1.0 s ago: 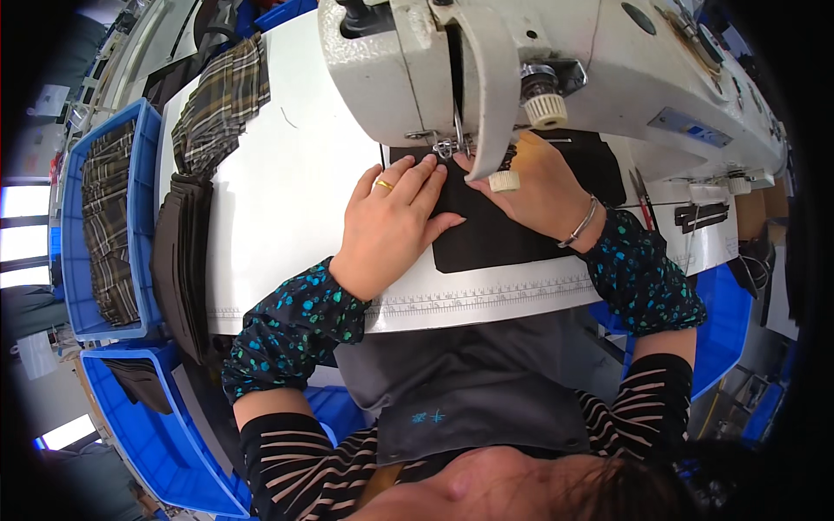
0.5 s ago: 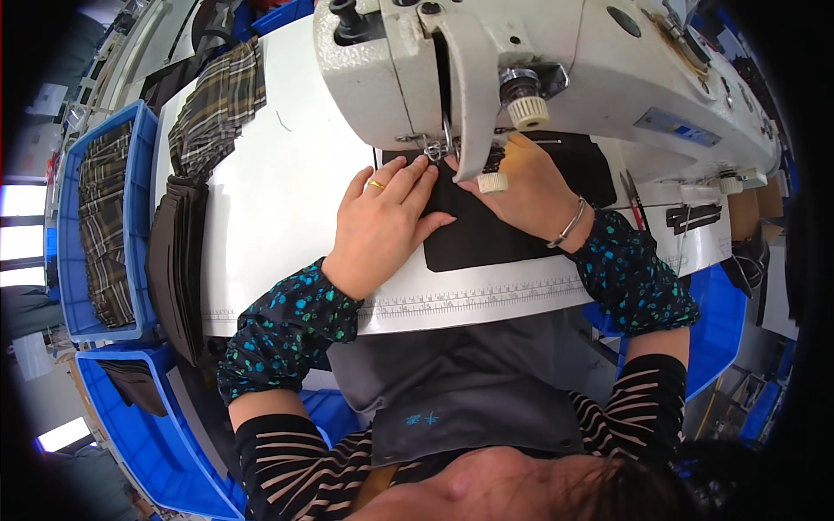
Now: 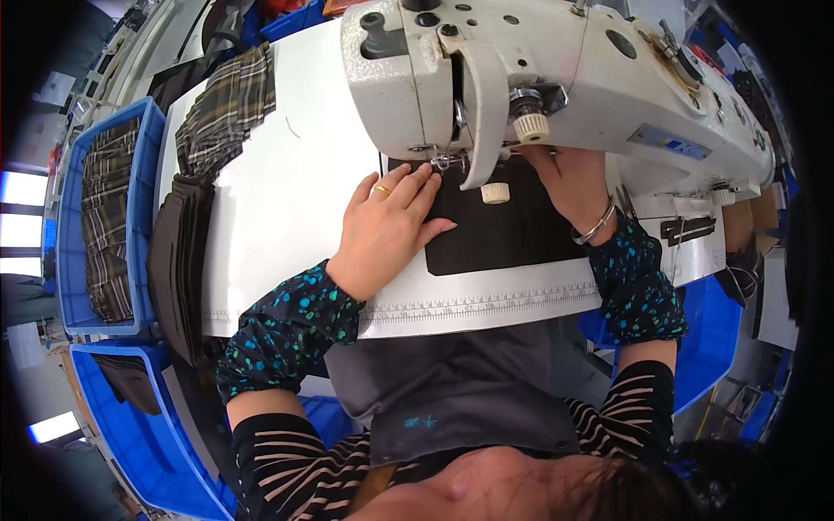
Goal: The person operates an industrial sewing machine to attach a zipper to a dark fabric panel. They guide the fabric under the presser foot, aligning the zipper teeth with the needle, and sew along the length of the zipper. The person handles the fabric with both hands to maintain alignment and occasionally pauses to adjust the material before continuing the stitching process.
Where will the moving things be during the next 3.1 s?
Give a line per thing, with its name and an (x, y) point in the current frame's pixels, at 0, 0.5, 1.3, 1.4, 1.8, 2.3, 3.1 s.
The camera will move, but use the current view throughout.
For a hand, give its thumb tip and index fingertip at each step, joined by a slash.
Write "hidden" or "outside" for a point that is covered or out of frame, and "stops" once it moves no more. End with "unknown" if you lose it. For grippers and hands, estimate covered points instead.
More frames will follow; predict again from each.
dark fabric panel with zipper: (499, 211) (499, 212) (499, 204) (498, 206) (473, 295) (470, 310) (477, 311)
red-handled thread snips: (629, 207) (629, 207) (629, 207) (629, 207) (629, 207) (629, 207) (502, 226)
sewing machine handwheel: hidden hidden (752, 162) (753, 163) (749, 142) (758, 151) hidden
left hand: (445, 224)/(434, 176) (445, 228)/(435, 177) (438, 231)/(428, 181) (438, 235)/(429, 184) (417, 336)/(414, 286) (415, 346)/(409, 302) (434, 293)/(396, 232)
right hand: (511, 143)/(505, 138) (504, 152)/(515, 149) (758, 163)/(753, 154) (760, 155)/(755, 148) (758, 127)/(754, 118) (766, 136)/(766, 124) (513, 230)/(512, 220)

